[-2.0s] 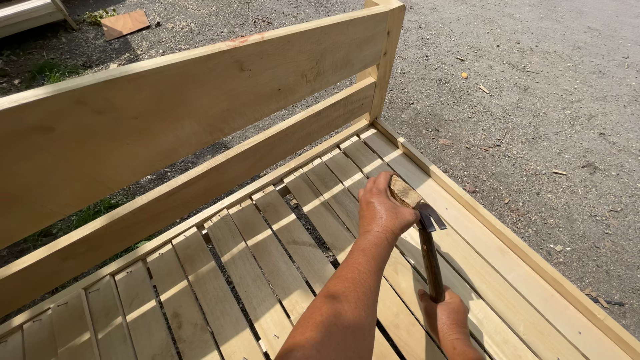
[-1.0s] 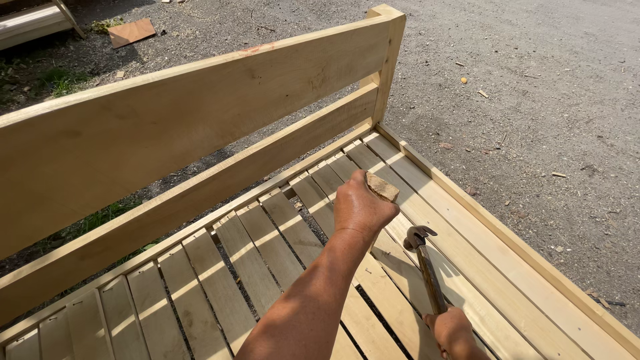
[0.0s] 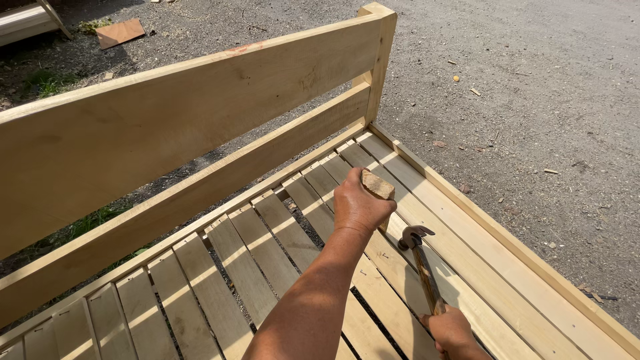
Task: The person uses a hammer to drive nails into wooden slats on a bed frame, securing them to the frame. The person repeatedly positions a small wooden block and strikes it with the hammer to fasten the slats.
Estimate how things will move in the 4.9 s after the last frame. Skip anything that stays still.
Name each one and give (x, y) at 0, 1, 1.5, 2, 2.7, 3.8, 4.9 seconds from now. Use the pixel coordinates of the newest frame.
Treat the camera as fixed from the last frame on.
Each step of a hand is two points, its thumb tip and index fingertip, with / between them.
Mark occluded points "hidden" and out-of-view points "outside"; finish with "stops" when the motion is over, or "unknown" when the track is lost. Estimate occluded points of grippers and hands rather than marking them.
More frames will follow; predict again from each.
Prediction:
claw hammer: (421, 263) (410, 210) (418, 221) (431, 289) (420, 275) (409, 267) (407, 278)
small wooden block: (377, 189) (382, 197) (384, 198) (387, 193) (386, 192) (387, 190) (358, 197)
left hand: (391, 204)/(365, 173) (402, 205)/(385, 181) (401, 203)/(382, 182) (397, 213)/(381, 172) (396, 209)/(379, 172) (395, 207)/(380, 175) (372, 205)/(353, 182)
right hand: (424, 315)/(430, 320) (405, 267)/(419, 281) (414, 281)/(430, 296) (418, 322)/(426, 323) (405, 313)/(414, 319) (401, 312)/(412, 319) (404, 329)/(413, 330)

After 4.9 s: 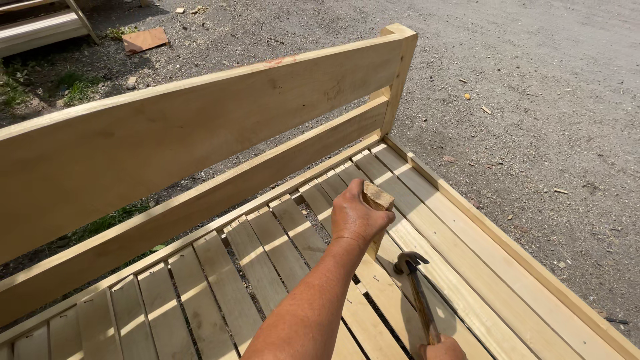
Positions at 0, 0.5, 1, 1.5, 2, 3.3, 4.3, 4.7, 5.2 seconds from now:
claw hammer: (417, 290) (415, 289) (417, 246) (390, 221) (407, 235) (417, 310) (417, 297) (415, 296) (415, 304)
small wooden block: (377, 205) (376, 210) (375, 218) (370, 215) (380, 222) (378, 230) (374, 227) stops
left hand: (391, 214)/(372, 191) (385, 228)/(371, 199) (389, 230)/(368, 199) (393, 222)/(376, 208) (400, 231)/(380, 216) (385, 240)/(373, 216) (380, 237)/(369, 213) stops
right hand: (413, 342)/(422, 343) (410, 342)/(420, 344) (409, 300)/(418, 312) (393, 290)/(405, 302) (403, 294)/(410, 292) (402, 348)/(411, 350) (397, 340)/(410, 342) (397, 339)/(410, 341) (402, 332)/(415, 323)

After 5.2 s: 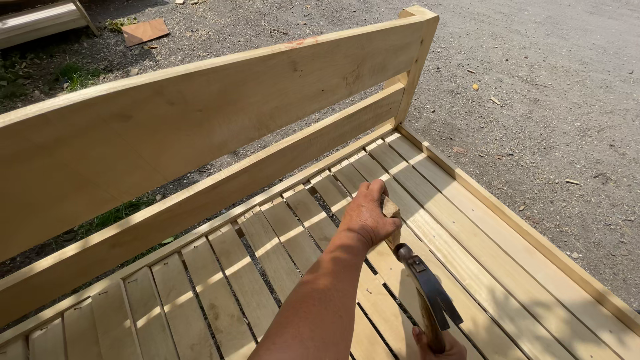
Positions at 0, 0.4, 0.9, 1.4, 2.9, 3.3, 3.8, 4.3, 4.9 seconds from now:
claw hammer: (427, 295) (428, 289) (415, 303) (411, 294) (396, 247) (380, 248) (399, 246) (377, 262) (372, 266)
small wooden block: (391, 215) (389, 216) (385, 207) (345, 225) (342, 244) (341, 244) (345, 246) (342, 251) (343, 254)
left hand: (397, 224)/(385, 197) (394, 223)/(383, 198) (392, 208)/(379, 182) (355, 224)/(342, 197) (357, 253)/(330, 217) (358, 254)/(323, 210) (363, 260)/(317, 206) (366, 261)/(315, 203) (363, 262)/(314, 209)
right hand: (415, 323)/(427, 314) (415, 331)/(426, 326) (406, 345)/(416, 339) (396, 339)/(408, 335) (391, 314)/(407, 329) (392, 320)/(400, 319) (398, 318)/(408, 319) (391, 323)/(397, 308) (384, 330)/(400, 344)

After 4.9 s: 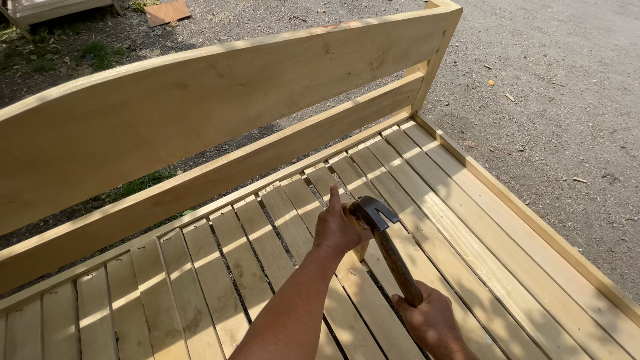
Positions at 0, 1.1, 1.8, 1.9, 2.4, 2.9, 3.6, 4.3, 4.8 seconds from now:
claw hammer: (385, 240) (415, 284) (369, 292) (376, 294) (417, 251) (404, 236) (406, 232) (392, 247) (453, 259)
small wooden block: (358, 228) (364, 228) (363, 229) (360, 230) (362, 228) (361, 230) (362, 233) (360, 235) (358, 242)
left hand: (376, 236)/(332, 186) (384, 235)/(357, 204) (359, 242)/(348, 228) (358, 249)/(341, 229) (378, 248)/(351, 219) (373, 249)/(353, 222) (371, 254)/(354, 228) (366, 255)/(351, 235) (378, 195)/(359, 202)
right hand: (393, 296)/(407, 310) (429, 329)/(435, 330) (415, 323)/(414, 319) (419, 327)/(421, 328) (417, 301)/(427, 303) (405, 291)/(420, 305) (407, 294)/(418, 306) (400, 303)/(409, 304) (441, 310)/(450, 313)

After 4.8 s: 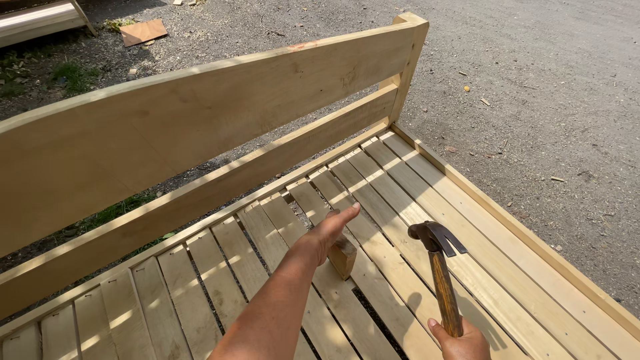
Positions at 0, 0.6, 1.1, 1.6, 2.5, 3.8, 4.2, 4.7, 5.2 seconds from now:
claw hammer: (439, 266) (412, 283) (387, 299) (392, 281) (382, 292) (384, 262) (386, 284) (380, 295) (378, 288)
small wooden block: (342, 256) hidden hidden hidden (349, 264) (357, 248) (366, 251) (334, 223) (316, 229)
left hand: (358, 207)/(341, 215) (358, 214)/(336, 211) (356, 211)/(331, 206) (361, 210)/(332, 202) (371, 243)/(344, 214) (372, 262)/(342, 225) (368, 260)/(351, 233) (356, 237)/(324, 207) (334, 244)/(305, 207)
right hand: (431, 320)/(441, 322) (399, 321)/(410, 325) (403, 338)/(404, 327) (399, 328)/(407, 324) (388, 335)/(396, 331) (380, 316)/(395, 324) (386, 339)/(399, 342) (396, 352)/(415, 348) (394, 345)/(410, 343)

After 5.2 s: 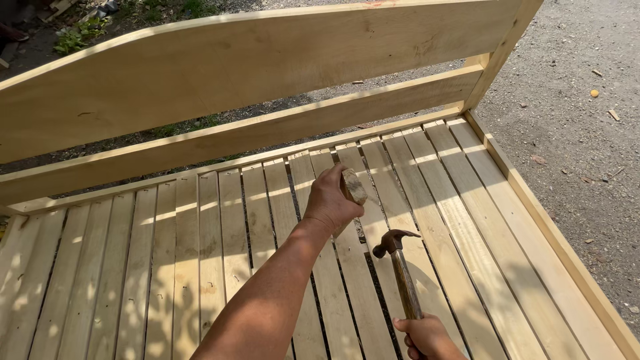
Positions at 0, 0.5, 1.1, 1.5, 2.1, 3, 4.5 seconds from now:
claw hammer: (400, 268) (391, 255) (365, 220) (378, 213) (361, 219) (370, 222) (403, 255)
small wooden block: (353, 191) (339, 203) (344, 202) (348, 202) (345, 210) (350, 211) (368, 207)
left hand: (365, 209)/(350, 168) (356, 221)/(341, 188) (358, 215)/(346, 189) (361, 214)/(347, 186) (361, 221)/(349, 194) (357, 226)/(347, 200) (365, 213)/(360, 208)
right hand: (397, 322)/(413, 327) (384, 312)/(401, 320) (359, 276)/(375, 292) (367, 268)/(381, 288) (367, 279)/(381, 296) (373, 283)/(382, 296) (388, 304)/(399, 322)

